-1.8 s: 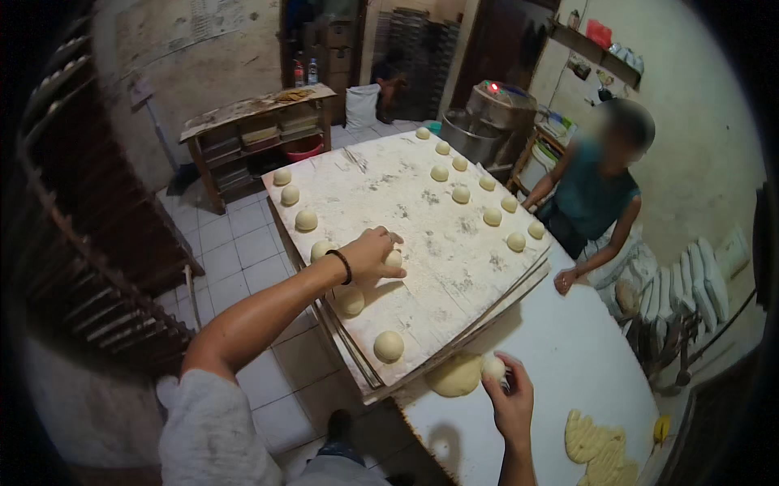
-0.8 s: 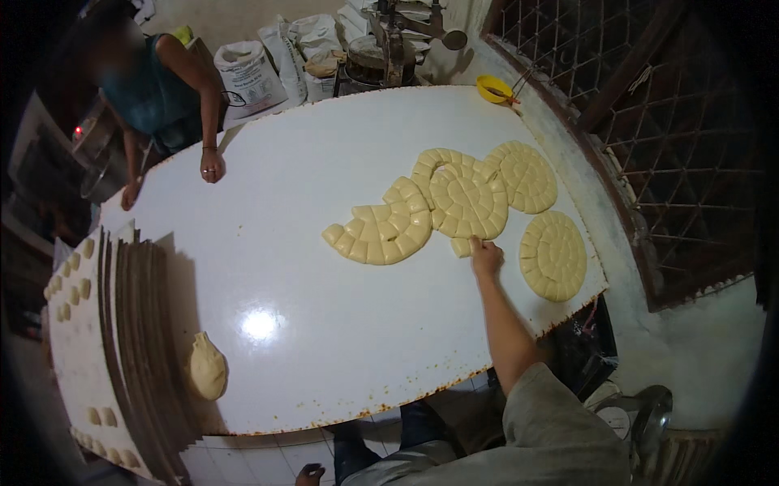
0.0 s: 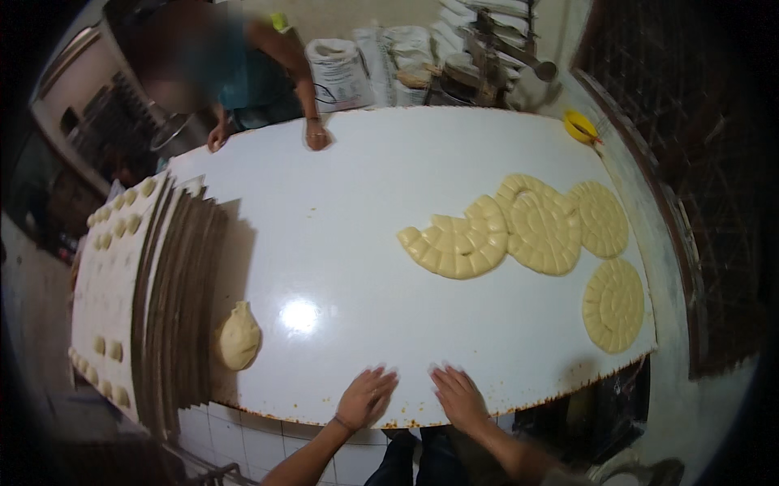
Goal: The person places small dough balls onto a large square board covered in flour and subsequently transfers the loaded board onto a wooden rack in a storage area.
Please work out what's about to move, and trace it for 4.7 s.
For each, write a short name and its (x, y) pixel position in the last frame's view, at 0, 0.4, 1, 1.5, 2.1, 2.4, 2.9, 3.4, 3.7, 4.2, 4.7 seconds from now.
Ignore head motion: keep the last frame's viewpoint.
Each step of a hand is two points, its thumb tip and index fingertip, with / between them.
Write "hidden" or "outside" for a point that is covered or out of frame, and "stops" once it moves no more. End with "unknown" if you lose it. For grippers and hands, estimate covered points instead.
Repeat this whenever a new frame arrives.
small dough ball: (372, 396) (352, 405) (384, 371) (348, 380) (366, 387) (373, 374) (350, 397) (74, 320) (72, 330) stops
small dough ball: (453, 394) (468, 397) hidden hidden hidden hidden hidden (156, 341) (78, 317) (77, 329) (77, 329)
left hand: (383, 396)/(393, 382) (364, 402)/(368, 390) (398, 371)/(398, 362) (362, 380)/(363, 371) (380, 384)/(382, 374) (387, 371)/(384, 364) (353, 393)/(359, 381) (85, 316)/(82, 306) (78, 323)/(72, 312) (266, 463)/(273, 467) (331, 433)/(343, 433)
right hand: (434, 396)/(432, 377) (455, 405)/(456, 393) (436, 374)/(440, 357) (465, 368)/(471, 351) (459, 385)/(457, 371) (452, 380)/(454, 363) (453, 391)/(455, 386) (151, 345)/(159, 325) (83, 326)/(81, 312) (246, 320)/(249, 310) (490, 300)/(477, 300)

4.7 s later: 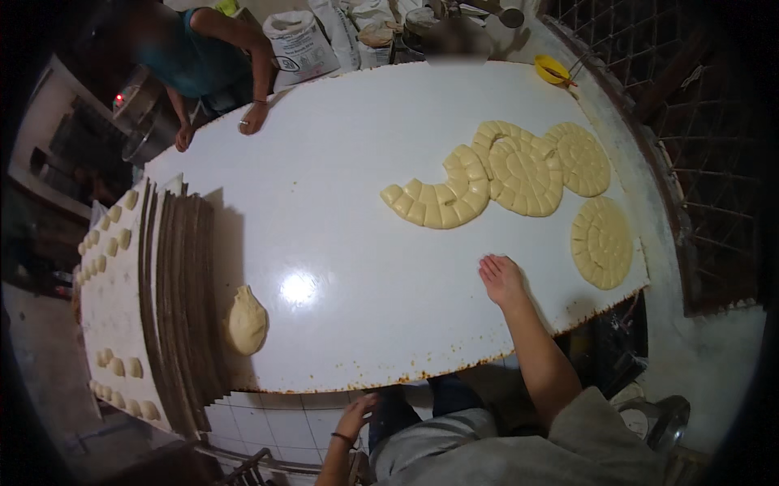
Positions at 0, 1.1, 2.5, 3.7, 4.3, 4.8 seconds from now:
small dough ball: hidden (379, 321) (387, 345) hidden (80, 339) (82, 338)
small dough ball: hidden (463, 317) hidden hidden hidden (79, 339)
left hand: (362, 397)/(372, 397) (391, 317)/(387, 300) (401, 348)/(402, 335) (370, 341)/(372, 332) (90, 337)/(83, 332) (99, 396)/(97, 392)
right hand: (497, 254)/(484, 255) (445, 325)/(443, 301) (465, 335)/(465, 318) (470, 308)/(471, 289) (294, 333)/(304, 311) (84, 348)/(80, 334)

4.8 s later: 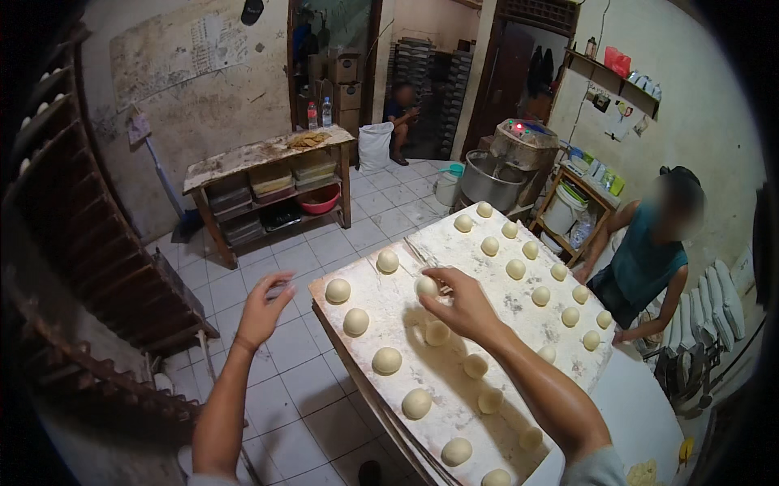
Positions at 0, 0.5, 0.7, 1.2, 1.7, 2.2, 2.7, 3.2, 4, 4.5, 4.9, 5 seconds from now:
small dough ball: (427, 288) (405, 288) stops
left hand: (289, 298)/(287, 284) outside (314, 461)/(314, 461) (321, 485)/outside outside outside outside outside outside outside outside outside
right hand: (422, 306)/(424, 280) (471, 384)/(472, 359) (456, 383)/(462, 352) (613, 484)/(613, 482) outside outside outside outside outside outside outside outside

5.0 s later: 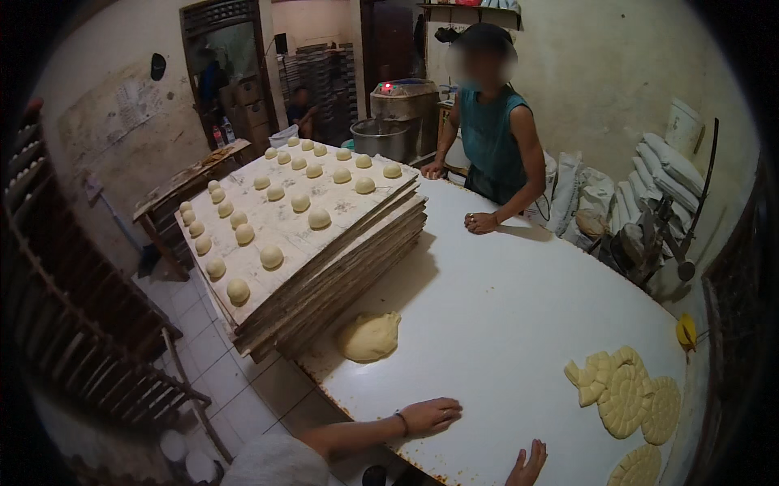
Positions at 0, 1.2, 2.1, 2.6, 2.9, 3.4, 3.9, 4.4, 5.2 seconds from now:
large square floured board: (280, 207) (280, 207) (280, 207) (280, 207) (280, 207) (285, 200) (249, 202) (234, 197) (79, 155)
small dough ball: (439, 417) (415, 436) (357, 390) hidden hidden hidden hidden hidden hidden
small dough ball: hidden hidden (421, 374) (373, 357) (333, 341) hidden hidden hidden hidden
left hand: (443, 429)/(451, 421) (419, 437)/(421, 434) (362, 404)/(377, 393) (225, 372)/(235, 379) (194, 239)/(200, 245) (231, 185)/(245, 196) (163, 203)/(178, 204) (133, 253)/(145, 238) unknown
right hand: (514, 461)/(523, 451) (491, 482)/(497, 477) (416, 383)/(431, 374) (358, 294)/(370, 291) (349, 272)/(365, 274) (357, 259)/(363, 259) (389, 232)/(386, 233) (380, 177)/(368, 178) (223, 64)/(202, 69)

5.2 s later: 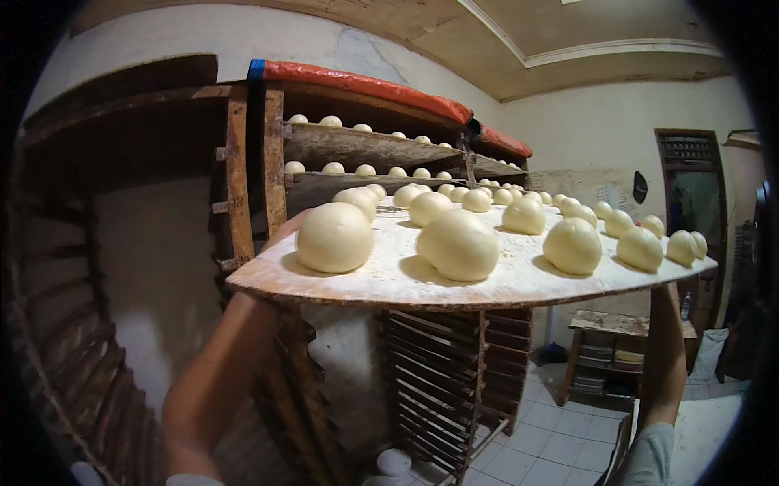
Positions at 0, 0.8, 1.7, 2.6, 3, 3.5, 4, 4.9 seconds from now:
large square floured board: (475, 231) (411, 210) (363, 229) (357, 211) (330, 207) (323, 218) (362, 220) hidden
left hand: (306, 207)/(339, 211) (260, 192)/(297, 204) (247, 218)/(263, 220) (362, 196)/(363, 202) (313, 202)/(314, 202) (293, 212)/(292, 218) outside unknown
right hand: (632, 225)/(614, 220) (579, 192)/(553, 194) (523, 195)/(507, 185) (535, 206)/(512, 205) (482, 205)/(465, 204) (445, 208)/(433, 210) outside unknown

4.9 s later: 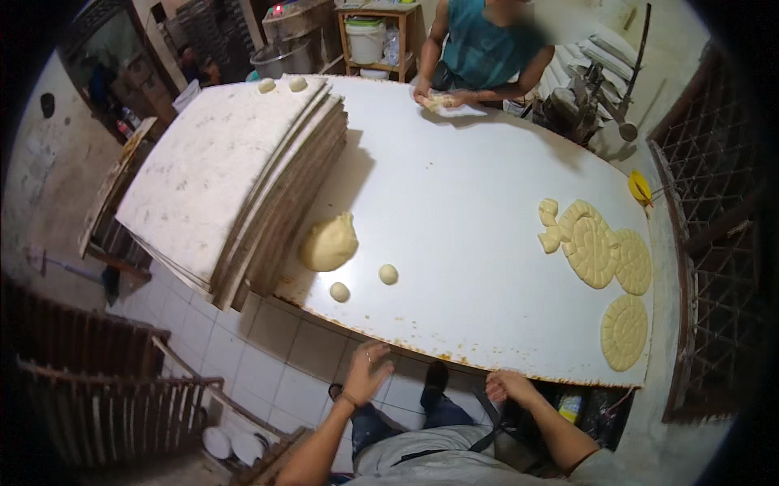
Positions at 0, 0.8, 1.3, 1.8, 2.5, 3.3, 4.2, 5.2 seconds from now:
small dough ball: (340, 292) (327, 273) (173, 232) stops
small dough ball: (388, 275) (421, 269) (325, 258) (197, 241) stops
small dough ball: hidden hidden hidden hidden (531, 261) (429, 304) (401, 321) (435, 282)
small dough ball: hidden hidden hidden hidden (527, 273) (531, 322) (521, 348) (530, 319)
left hand: (383, 369)/(376, 353) (327, 281)/(315, 264) (166, 241)/(174, 220) (470, 482)/(493, 471) (432, 401)/(426, 398) (432, 312)/(438, 303) (412, 328)/(418, 316) (444, 303)/(444, 297)
right hand: (495, 376)/(490, 383) (411, 279)/(412, 266) (206, 243)/(197, 214) (477, 344)/(483, 329) (525, 264)/(532, 262) (518, 327)/(526, 311) (514, 343)/(519, 330) (518, 317)/(524, 306)

